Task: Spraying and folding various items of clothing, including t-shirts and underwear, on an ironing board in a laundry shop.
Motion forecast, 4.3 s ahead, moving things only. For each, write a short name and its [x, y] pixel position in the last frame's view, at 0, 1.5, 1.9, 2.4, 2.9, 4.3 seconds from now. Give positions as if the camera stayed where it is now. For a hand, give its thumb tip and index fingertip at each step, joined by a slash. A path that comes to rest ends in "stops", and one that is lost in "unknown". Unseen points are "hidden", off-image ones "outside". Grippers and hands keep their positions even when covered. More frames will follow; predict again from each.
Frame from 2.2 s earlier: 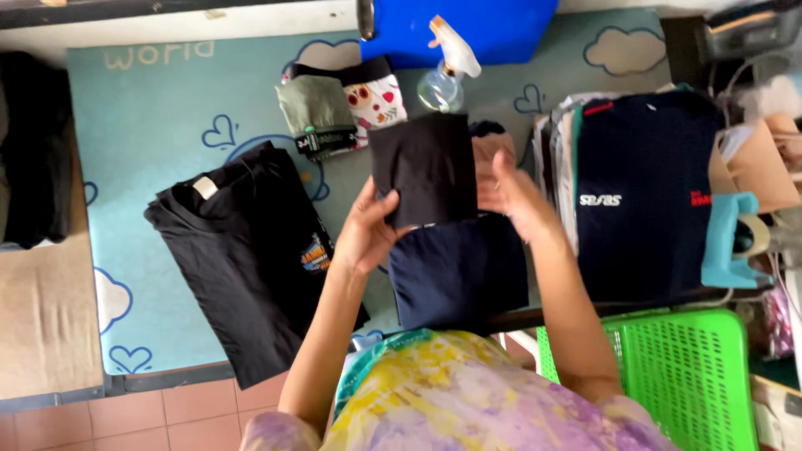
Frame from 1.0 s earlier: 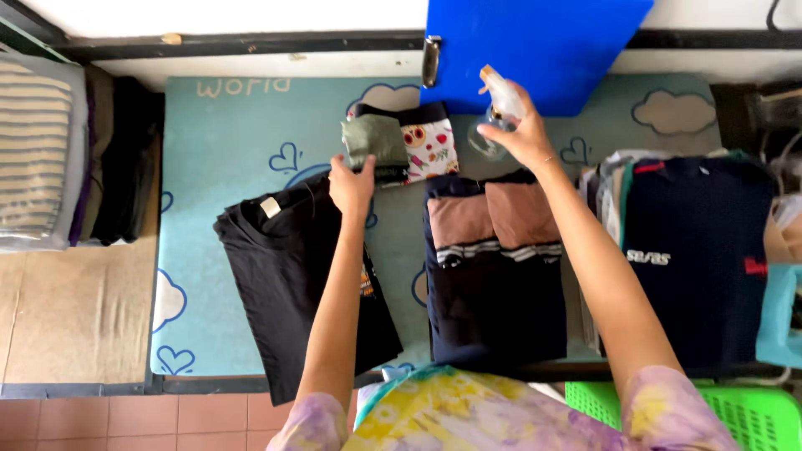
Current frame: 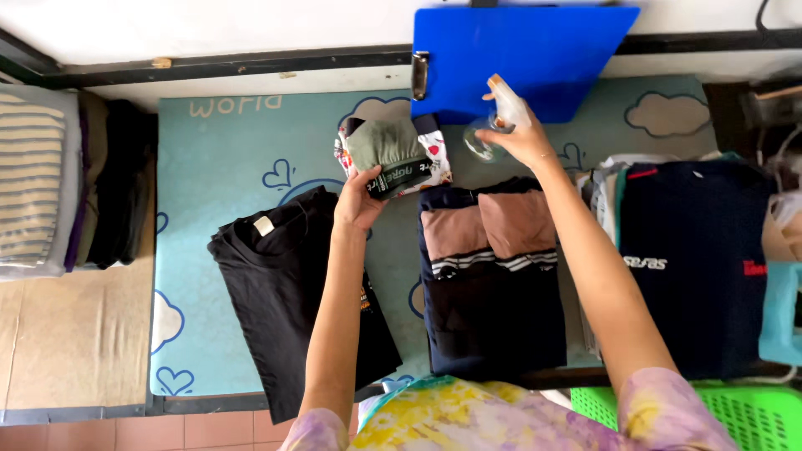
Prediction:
olive green underwear: [387, 153] [531, 303] [530, 317] [530, 317] [530, 317] hidden
black t-shirt with colorful logo: [298, 301] [298, 301] [298, 301] [298, 301] [302, 293] [416, 308]
left hand: [381, 166]/[373, 153] [507, 310]/[508, 283] [490, 265]/[490, 239] [469, 264]/[451, 227] [260, 304]/[233, 306] [331, 206]/[338, 208]
right hand: [474, 133]/[490, 80] [532, 298]/[555, 273] [525, 256]/[514, 236] [490, 244]/[490, 214] [362, 315]/[386, 290] [532, 367]/[537, 332]

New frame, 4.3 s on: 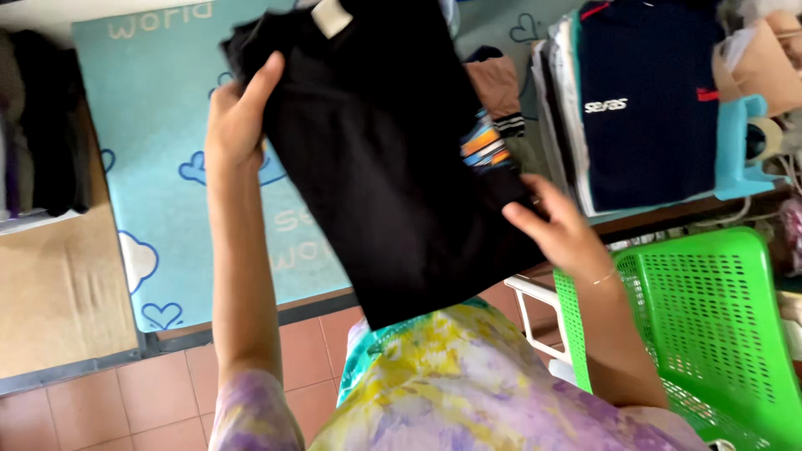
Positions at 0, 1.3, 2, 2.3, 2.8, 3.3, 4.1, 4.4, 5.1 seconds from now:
clear spray bottle: [436, 9] [436, 9] [436, 9] [436, 9] [436, 9] [436, 9] [436, 9] outside [379, 41]
black t-shirt with colorful logo: [386, 150] [468, 136] [470, 140] [474, 133] [468, 135] [318, 162] [271, 200] stops
white skull-and-chili print boxers: [342, 57] [342, 57] [342, 57] [342, 57] [342, 57] [342, 57] [342, 57] [339, 49] [327, 22]
left hand: [278, 55]/[289, 74] [412, 172]/[400, 165] [411, 239]/[416, 236] [386, 165]/[418, 172] [409, 70]/[397, 65] [238, 95]/[211, 79] [290, 96]/[292, 81] [325, 103]/[326, 87] [315, 34]/[316, 34]
right hand: [510, 208]/[511, 181] [464, 253]/[455, 203] [485, 243]/[472, 223] [502, 229]/[489, 208] [490, 236]/[472, 221] [355, 265]/[339, 261] [432, 45]/[455, 19] outside [382, 49]/[371, 48]

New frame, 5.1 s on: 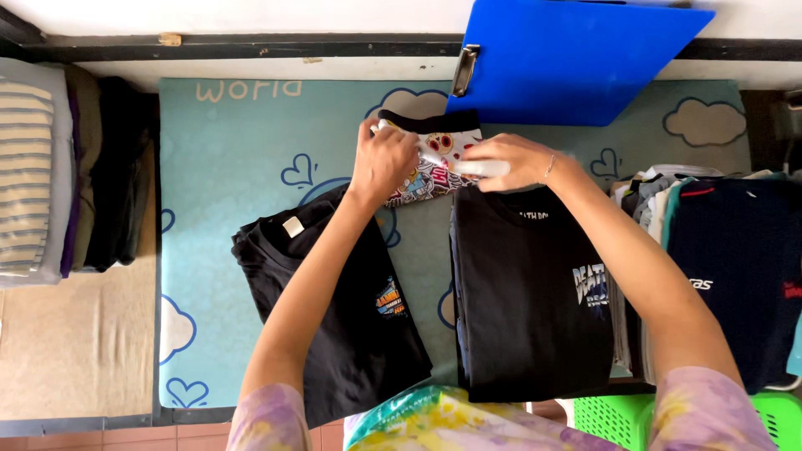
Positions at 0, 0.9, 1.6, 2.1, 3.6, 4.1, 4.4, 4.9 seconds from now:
clear spray bottle: [476, 168] [549, 141] stops
white skull-and-chili print boxers: [429, 140] [427, 158] [479, 161] [543, 242] [555, 343] [543, 345] stops
pink cartoon print boxers: [424, 184] [369, 148] [407, 136] [477, 210] [536, 245] stops
left hand: [411, 144]/[412, 144] [412, 155]/[374, 166] [442, 150]/[434, 159] [507, 234]/[487, 238] [527, 339]/[481, 313] [560, 328]/[550, 293] [525, 328]/[518, 297] [283, 317]/[265, 320]
right hand: [481, 183]/[468, 177] [543, 175]/[573, 185] [520, 150]/[519, 145] [599, 232]/[598, 226] [599, 331]/[620, 308] [548, 311]/[564, 281] [561, 316]/[574, 286] [385, 323]/[410, 303]

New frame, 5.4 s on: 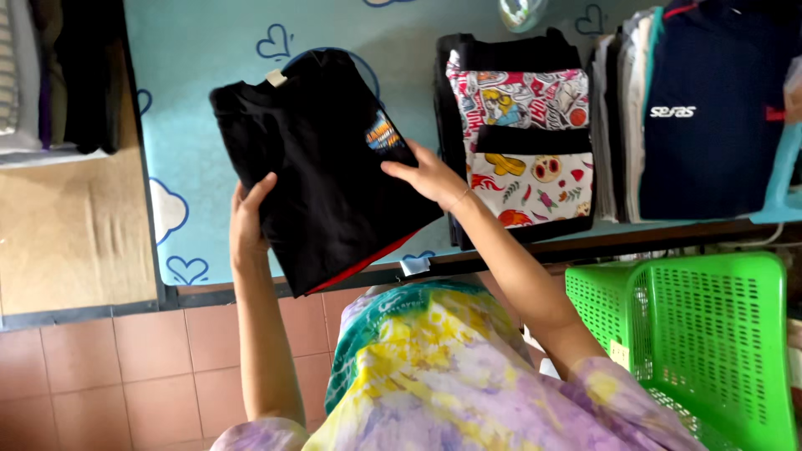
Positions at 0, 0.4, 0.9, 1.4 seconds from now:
black t-shirt with colorful logo: [322, 167] [464, 121] [539, 124] [544, 129]
left hand: [277, 173]/[266, 163] [402, 86]/[384, 64] [499, 130]/[486, 105] [558, 84]/[527, 50]
right hand: [372, 172]/[381, 148] [563, 117]/[575, 78] [601, 164]/[603, 138] [547, 74]/[554, 28]

